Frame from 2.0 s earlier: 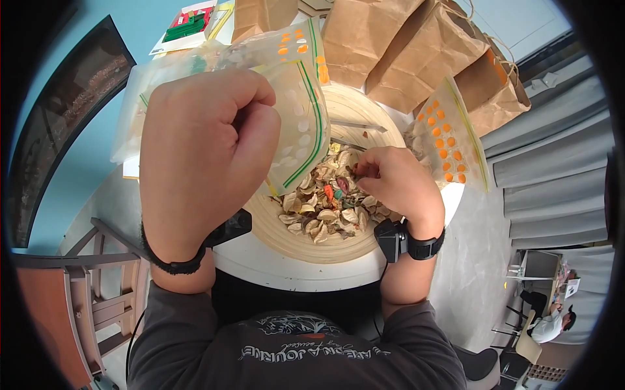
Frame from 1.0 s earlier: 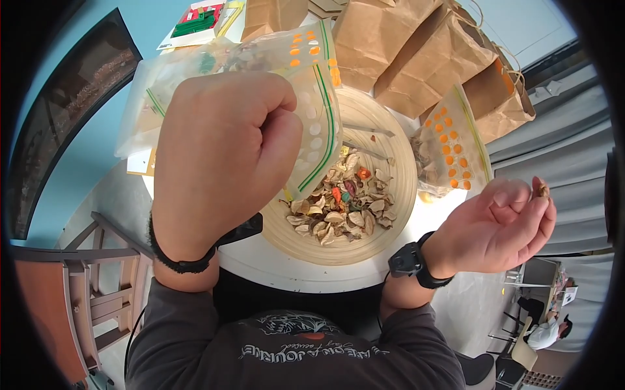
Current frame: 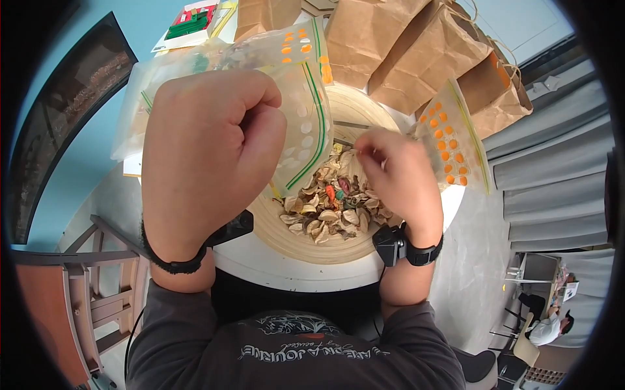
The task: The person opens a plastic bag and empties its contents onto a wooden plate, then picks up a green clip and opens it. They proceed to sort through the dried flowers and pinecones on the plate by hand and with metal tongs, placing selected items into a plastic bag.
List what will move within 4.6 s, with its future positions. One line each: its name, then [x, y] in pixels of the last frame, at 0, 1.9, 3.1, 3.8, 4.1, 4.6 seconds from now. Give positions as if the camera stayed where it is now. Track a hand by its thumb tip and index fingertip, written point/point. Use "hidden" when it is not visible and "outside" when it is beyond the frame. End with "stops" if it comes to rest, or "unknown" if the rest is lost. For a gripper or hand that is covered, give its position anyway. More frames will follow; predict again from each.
clear zip bag with white dots: [294, 130] [295, 132] [299, 138] [301, 137] [298, 139] [305, 143]
flat brown dried husk: hidden hidden hidden [369, 187] [382, 180] [465, 188]
left hand: [257, 105]/[266, 102] [256, 104]/[265, 103] [261, 109]/[265, 108] [265, 111]/[273, 107] [263, 114]/[269, 110] [264, 131]/[268, 127]
right hand: [368, 162]/[359, 156] [354, 168]/[359, 155] [383, 214]/[384, 181] [374, 194]/[370, 182] [382, 188]/[377, 173] [449, 204]/[491, 183]

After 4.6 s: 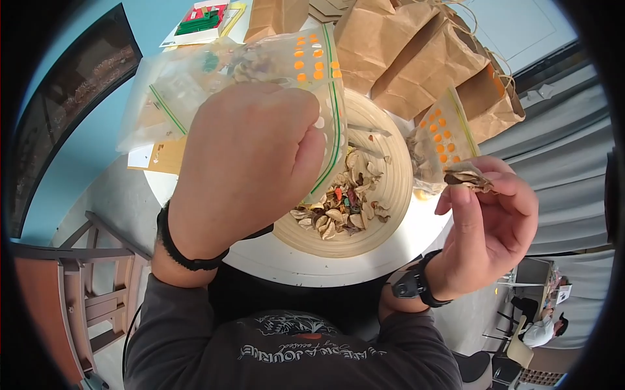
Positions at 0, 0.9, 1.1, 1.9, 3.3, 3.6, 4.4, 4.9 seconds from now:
clear zip bag with white dots: [329, 138] [310, 133] [302, 132] [275, 114] [299, 125] [303, 125] [241, 94] [225, 94]
flat brown dried husk: [468, 179] [404, 127] hidden hidden hidden hidden hidden hidden
left hand: [293, 126]/[296, 122] [268, 115]/[277, 111] [263, 108]/[274, 104] [226, 82]/[238, 77] [264, 98]/[271, 94] [267, 100]/[275, 96] [198, 73]/[205, 69] [185, 71]/[192, 66]
right hand: [454, 193]/[489, 175] [404, 141]/[407, 115] [365, 140]/[360, 116] [344, 177]/[321, 159] [366, 147]/[374, 128] [346, 141]/[346, 119] [317, 192]/[315, 175] [286, 165]/[280, 154]

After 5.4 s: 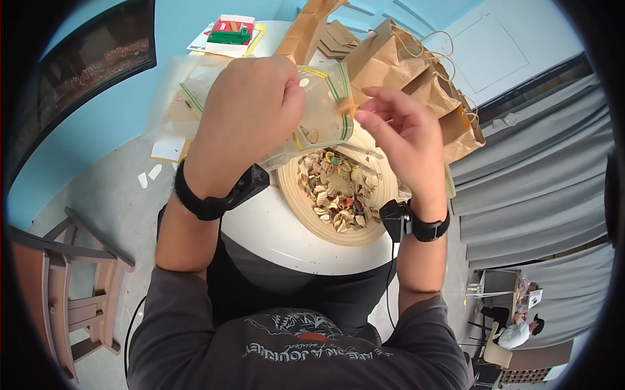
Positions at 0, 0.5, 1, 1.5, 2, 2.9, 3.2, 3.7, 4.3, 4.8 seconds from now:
clear zip bag with white dots: [314, 109] [308, 107] [324, 120] [332, 128] [333, 130] [320, 119] [323, 122] [324, 122] [328, 123] [332, 126]
green and yellow dried petals: [333, 158] [332, 158] [340, 170] [366, 124] [351, 118] hidden hidden hidden hidden hidden
pale yellow dried petal: hidden hidden hidden hidden hidden hidden hidden hidden [353, 171] [373, 122]
left hand: [289, 85]/[291, 80] [282, 86]/[283, 82] [304, 98]/[306, 91] [313, 111]/[310, 110] [315, 115]/[303, 118] [297, 96]/[295, 90] [302, 101]/[300, 96] [309, 102]/[306, 97] [320, 106]/[314, 98] [324, 110]/[315, 100]
right hand: [364, 113]/[366, 102] [338, 166]/[334, 153] [343, 174]/[341, 163] [362, 131]/[369, 127] [361, 123]/[354, 106] [338, 166]/[336, 160] [354, 149]/[359, 146] [365, 170]/[362, 164] [355, 177]/[354, 171] [374, 131]/[375, 128]

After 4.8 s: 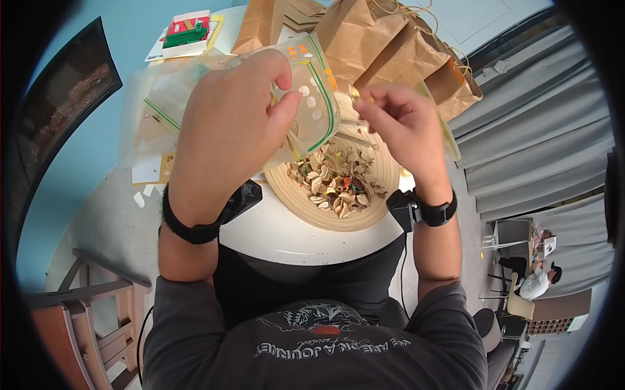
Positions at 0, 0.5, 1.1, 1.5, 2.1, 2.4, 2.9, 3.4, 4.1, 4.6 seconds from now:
pinch of beige dried petals: hidden hidden hidden hidden [338, 190] [336, 191] [368, 101] hidden hidden hidden
pinch of beige dried petals: hidden hidden hidden hidden hidden hidden hidden hidden [320, 169] [363, 135]
left hand: [293, 93]/[279, 85] [285, 95]/[275, 84] [286, 93]/[282, 84] [288, 92]/[276, 84] [287, 96]/[281, 80] [284, 96]/[278, 81] [284, 97]/[285, 83] [274, 94]/[277, 85] stops
right hand: [359, 104]/[359, 100] [347, 210]/[341, 185] [351, 184]/[346, 180] [342, 199]/[334, 184] [344, 196]/[339, 186] [339, 196]/[336, 187] [360, 109]/[366, 96] [324, 183]/[325, 159] [322, 176]/[316, 165] [358, 143]/[360, 131]

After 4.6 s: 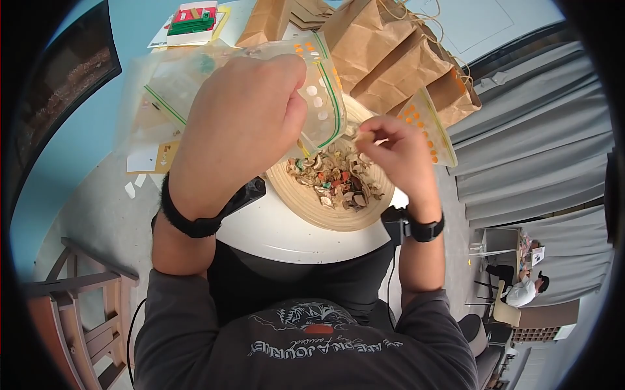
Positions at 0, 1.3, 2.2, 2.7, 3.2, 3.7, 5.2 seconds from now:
right hand: [360, 144]/[362, 132] [356, 183]/[357, 172] [366, 120]/[366, 105] [364, 203]/[371, 172] [364, 192]/[363, 180] [371, 182]/[372, 173] [359, 181]/[350, 150]

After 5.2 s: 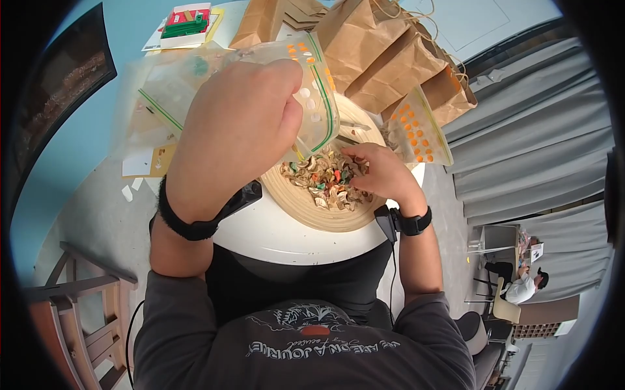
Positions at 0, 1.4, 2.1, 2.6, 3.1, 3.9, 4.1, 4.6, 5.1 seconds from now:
pinch of brown dried husks: hidden [361, 170] [370, 161] [352, 93] hidden hidden hidden hidden hidden
pinch of tan dried leaves: hidden hidden hidden hidden hidden hidden [309, 159] [329, 148] [334, 87]
right hand: [354, 181]/[344, 150] [362, 177]/[357, 166] [364, 168]/[367, 159] [354, 96]/[358, 83] [359, 115]/[356, 102] [307, 166]/[300, 152] [305, 166]/[298, 155] [328, 155]/[323, 147] [362, 88]/[360, 76]

